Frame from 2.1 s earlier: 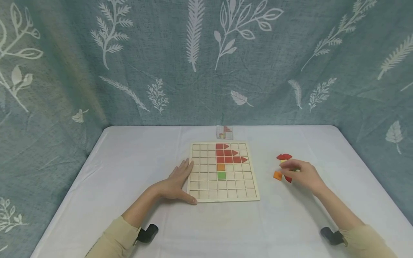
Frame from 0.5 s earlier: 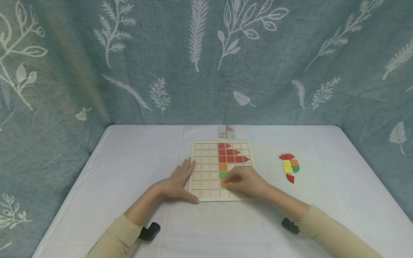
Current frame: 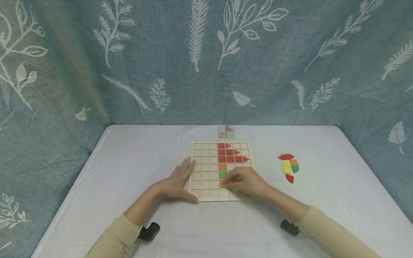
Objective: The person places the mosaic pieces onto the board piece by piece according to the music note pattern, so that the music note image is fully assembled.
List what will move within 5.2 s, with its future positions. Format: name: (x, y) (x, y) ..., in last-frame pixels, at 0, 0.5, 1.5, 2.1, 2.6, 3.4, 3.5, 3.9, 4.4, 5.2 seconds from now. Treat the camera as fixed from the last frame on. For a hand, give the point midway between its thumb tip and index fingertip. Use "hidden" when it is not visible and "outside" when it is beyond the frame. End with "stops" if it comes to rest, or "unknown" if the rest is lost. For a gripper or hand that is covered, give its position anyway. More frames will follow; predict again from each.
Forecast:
red quarter-circle tile: (290, 178) (288, 178) (284, 177) (232, 191) (226, 194) stops
yellow square tile: (288, 170) (288, 170) (288, 170) (288, 170) (288, 170) (288, 170) (288, 170) (288, 170) (288, 170) (270, 169)
right hand: (217, 182) (255, 176) (273, 177) (225, 189) (218, 192) (218, 187) (221, 184) (245, 172) (276, 167) (261, 168)

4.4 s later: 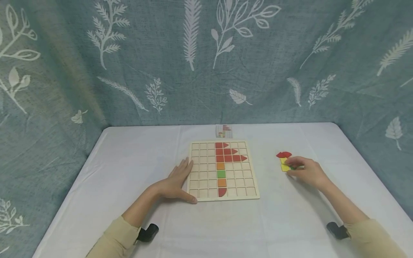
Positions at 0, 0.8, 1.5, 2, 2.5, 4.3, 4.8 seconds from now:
yellow square tile: (285, 168) (267, 167) (216, 183) stops
yellow square tile: (283, 161) (283, 161) (283, 161) (283, 161) hidden (238, 172) (214, 192)
right hand: (274, 165) (258, 166) (209, 182) (206, 184) (245, 164) (231, 171) (208, 192)

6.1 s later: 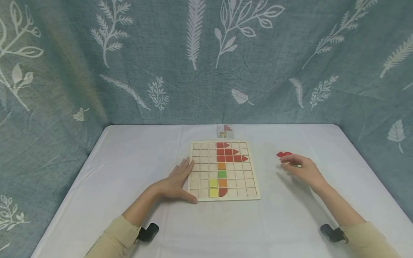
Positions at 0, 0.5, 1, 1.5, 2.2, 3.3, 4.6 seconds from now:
orange square tile: (293, 161) (294, 161) (291, 160) (262, 161) (208, 185) (204, 184) (204, 184)
green quarter-circle tile: (294, 168) (294, 168) (294, 168) (294, 168) (294, 168) hidden (275, 165)
right hand: (270, 161) (284, 159) (280, 159) (254, 160) (202, 184) (261, 167) (265, 165)

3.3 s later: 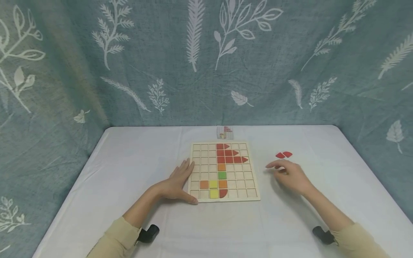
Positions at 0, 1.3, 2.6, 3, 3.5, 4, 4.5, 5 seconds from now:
green quarter-circle tile: hidden (274, 166) (204, 193) stops
right hand: (260, 168) (265, 166) (196, 192) (197, 193) (221, 172) (268, 157) (278, 154) (275, 152)

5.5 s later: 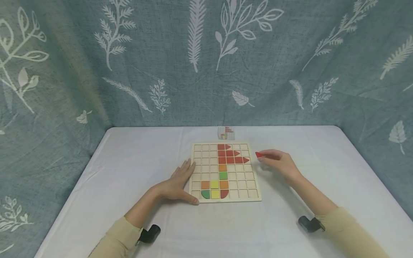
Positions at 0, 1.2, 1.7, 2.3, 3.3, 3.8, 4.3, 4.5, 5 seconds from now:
red quarter-circle tile: (259, 155) (214, 175) stops
red quarter-circle tile: (281, 156) (281, 156) (281, 156) (281, 156) (270, 158) (267, 157) (238, 160) (220, 167) (205, 176)
right hand: (249, 155) (205, 175) (213, 167) (271, 152) (264, 157) (259, 157) (229, 160) (213, 166) (198, 174)

